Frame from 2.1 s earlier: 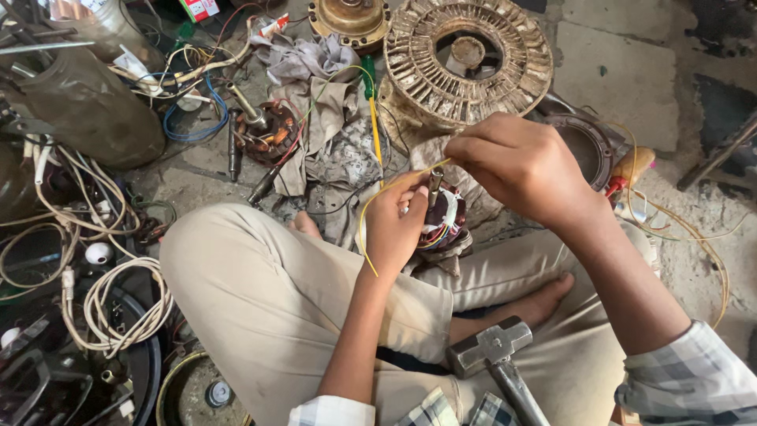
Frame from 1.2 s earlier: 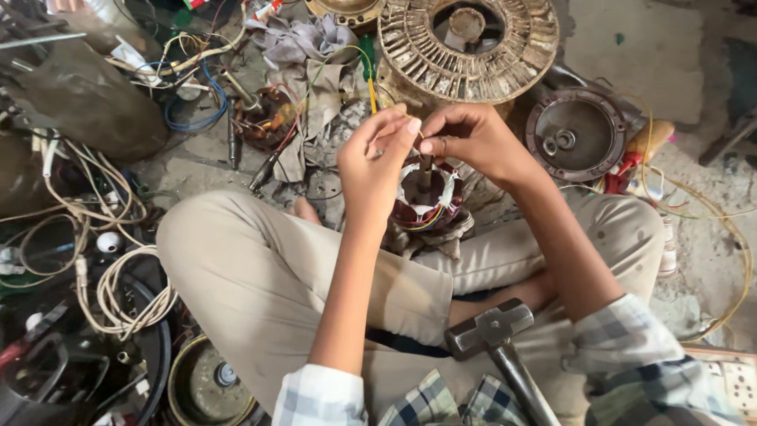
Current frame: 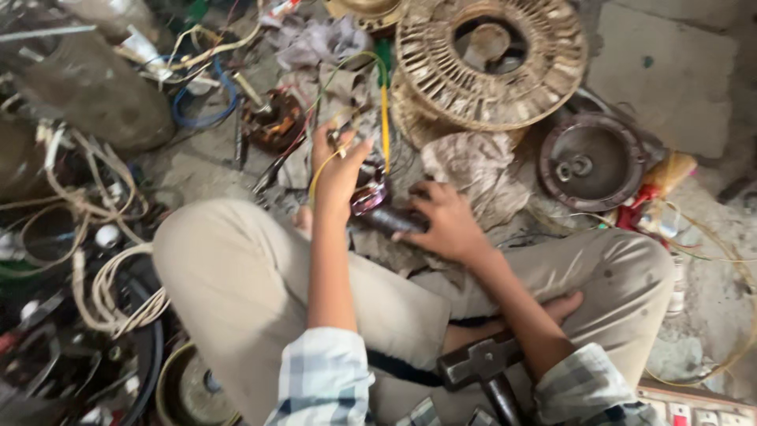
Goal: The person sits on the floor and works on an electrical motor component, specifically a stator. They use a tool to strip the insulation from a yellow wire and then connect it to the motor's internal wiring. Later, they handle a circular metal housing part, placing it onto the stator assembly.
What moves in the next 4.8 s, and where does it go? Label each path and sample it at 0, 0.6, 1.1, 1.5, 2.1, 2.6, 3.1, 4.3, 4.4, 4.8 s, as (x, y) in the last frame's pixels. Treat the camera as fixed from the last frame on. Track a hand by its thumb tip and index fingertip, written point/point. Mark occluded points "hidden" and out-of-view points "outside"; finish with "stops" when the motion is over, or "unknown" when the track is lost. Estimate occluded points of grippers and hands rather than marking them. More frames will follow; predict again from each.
motor stator with shaft and white binding: (364, 185) (371, 176) (427, 190) (453, 199) (445, 202) (450, 202) (447, 202) stops
short yellow wire: (324, 163) (323, 165) (373, 152) (408, 150) (401, 133) (448, 119) (445, 124) (437, 103) (415, 130) (385, 118)
dark metal pipe piece: (395, 220) (441, 214) (512, 186) stops
left hand: (368, 145)/(342, 124) (357, 140)/(351, 133) (423, 149)/(418, 134) (461, 153)/(449, 122) (452, 132)/(453, 125) (453, 137)/(443, 112) (452, 132)/(434, 117) (457, 135)/(452, 130) (456, 133)/(449, 130) (452, 141)/(446, 135)
right hand: (403, 239)/(411, 209) (455, 237)/(456, 198) (477, 160)/(435, 161) (486, 169)/(447, 162) (468, 178)/(437, 172) stops

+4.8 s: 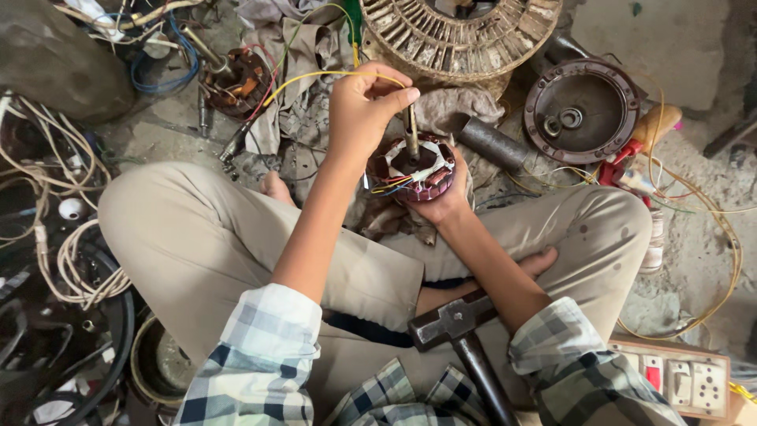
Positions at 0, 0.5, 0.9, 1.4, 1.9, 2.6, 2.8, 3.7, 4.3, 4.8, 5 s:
motor stator with shaft and white binding: (418, 167) (418, 169) (414, 170) (415, 167) (392, 295) (375, 307) (376, 301) stops
short yellow wire: (337, 72) (402, 69) (401, 73) (403, 72) (364, 177) (372, 203) (371, 197) (306, 164) (306, 167) (402, 145) (374, 151)
left hand: (414, 95)/(408, 88) (417, 100)/(428, 87) (414, 95)/(418, 84) (412, 86)/(426, 97) (369, 194)/(392, 205) (373, 221)/(393, 234) (373, 215)/(393, 228) (373, 208)/(395, 225) stops
right hand: (443, 141)/(411, 135) (446, 143)/(412, 138) (436, 145)/(400, 142) (432, 140)/(404, 134) (435, 286)/(410, 253) (437, 237)/(401, 230) (415, 174)/(391, 193) (367, 188)/(374, 189) (364, 193)/(369, 190) (369, 191)/(373, 182) (372, 189)/(381, 180)

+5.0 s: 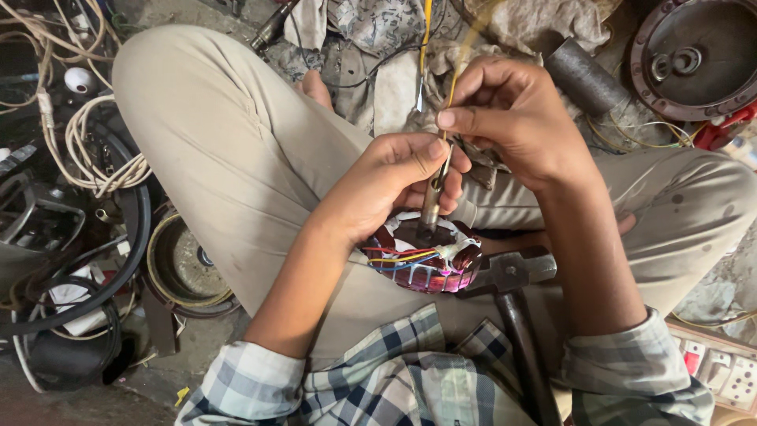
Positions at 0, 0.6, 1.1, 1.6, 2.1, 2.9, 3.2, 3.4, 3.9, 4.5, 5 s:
short yellow wire: (459, 65) (448, 53) (423, 58) (444, 52) (436, 70) (422, 62) (449, 66) (472, 67) (468, 66) (467, 78) (479, 78)
left hand: (440, 144)/(461, 169) (441, 143)/(462, 168) (445, 149)/(448, 156) (446, 148)/(452, 154) (446, 147)/(453, 154) (447, 147)/(456, 153) (447, 146)/(453, 154) (444, 146)/(450, 153) (442, 143)/(449, 147) (440, 141)/(438, 146) (449, 148)/(445, 154)
right hand: (444, 117)/(458, 107) (442, 116)/(453, 116) (447, 113)/(446, 110) (449, 109)/(455, 114) (448, 100)/(451, 114) (452, 106)/(449, 112) (453, 109)/(447, 115) (455, 110)/(446, 116) (452, 108)/(445, 117) (451, 122)/(447, 129) (465, 114)/(461, 118)

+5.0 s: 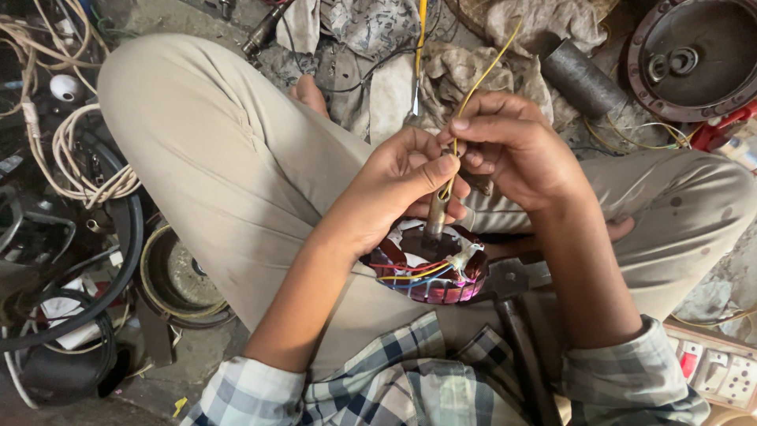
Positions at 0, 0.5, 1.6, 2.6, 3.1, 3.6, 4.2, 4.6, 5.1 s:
short yellow wire: (477, 85) (477, 82) (542, 106) (525, 104) (515, 113) (527, 127) (519, 107) (517, 111) (508, 109)
left hand: (447, 159)/(443, 163) (443, 156)/(445, 155) (450, 163)/(458, 168) (457, 171)/(465, 176) (457, 174)/(465, 179) (457, 177)/(467, 178) (458, 179)/(462, 184) (458, 175)/(462, 181) (458, 170)/(455, 181)
right hand: (463, 122)/(459, 126) (452, 140)/(455, 142) (460, 148)/(467, 130) (476, 130)/(473, 127) (466, 149)/(465, 148) (460, 166)/(463, 159) (475, 139)/(474, 132) (465, 153)/(465, 140) (472, 177)/(464, 128)

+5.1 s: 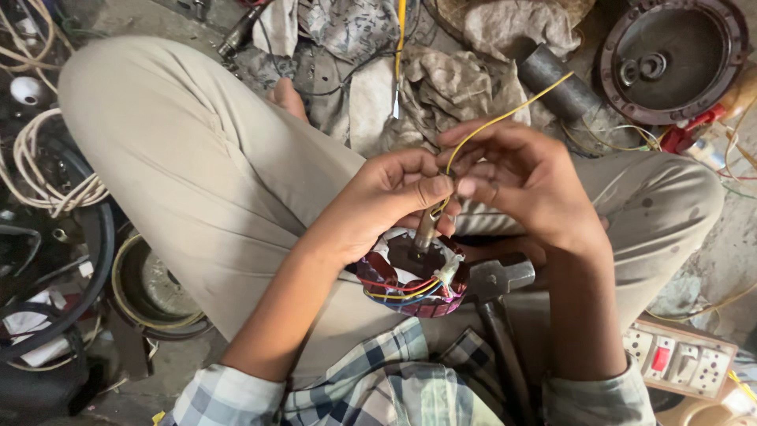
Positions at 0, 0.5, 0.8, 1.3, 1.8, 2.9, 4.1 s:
motor stator with shaft and white binding: (414, 271) (419, 270) (418, 270) (414, 269) (422, 274) (422, 279) (438, 291)
short yellow wire: (494, 121) (484, 193) (506, 276) (494, 292) (513, 267) (517, 261) (480, 334)
left hand: (446, 181)/(442, 190) (444, 176)/(448, 188) (445, 180)/(455, 188) (442, 171)/(442, 183) (467, 205)/(459, 208) (467, 230)/(458, 216) (468, 254)/(482, 249)
right hand: (459, 188)/(451, 138) (457, 198)/(469, 179) (467, 234)/(475, 226) (447, 224)/(458, 216) (449, 270)/(465, 230) (452, 281)/(463, 262) (453, 293)/(464, 269)

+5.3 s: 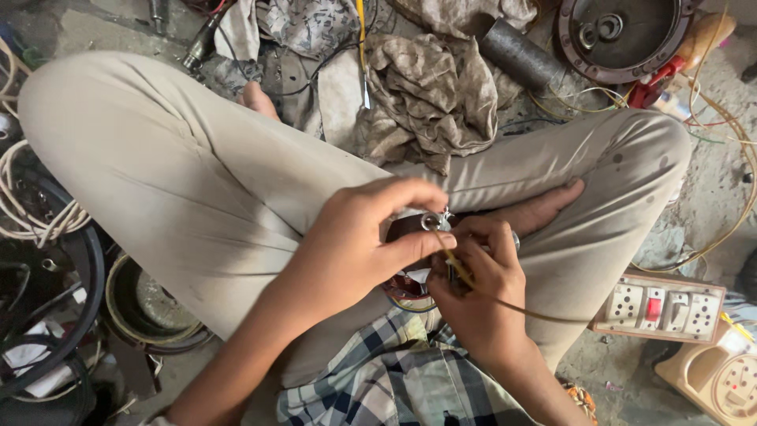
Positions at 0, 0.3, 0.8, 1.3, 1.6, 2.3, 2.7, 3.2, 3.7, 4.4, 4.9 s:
motor stator with shaft and white binding: (419, 263) (425, 266) (428, 129) (417, 92) (422, 97) (417, 91) (414, 83) (409, 82) (410, 90) (413, 82) (413, 82)
short yellow wire: (491, 298) (560, 245) (548, 108) (518, 85) (499, 98) (397, 29) (474, 65) (467, 37) (444, 37) (435, 34) (435, 34)
left hand: (444, 238)/(438, 207) (448, 218)/(445, 198) (471, 57)/(471, 47) (440, 48)/(447, 40) (442, 75)/(448, 57) (418, 58)/(408, 50) (420, 100)/(403, 86) (421, 100)/(353, 70) (431, 109)/(350, 77) (418, 120)/(374, 83) (406, 153)/(410, 136)
right hand: (437, 272)/(446, 244) (447, 253)/(449, 223) (446, 125)/(449, 102) (436, 112)/(441, 81) (437, 115)/(441, 74) (435, 121)/(441, 97) (443, 110)/(444, 88) (434, 119)/(444, 106) (444, 149)/(457, 137) (481, 151)/(480, 123) (455, 134)/(463, 116)

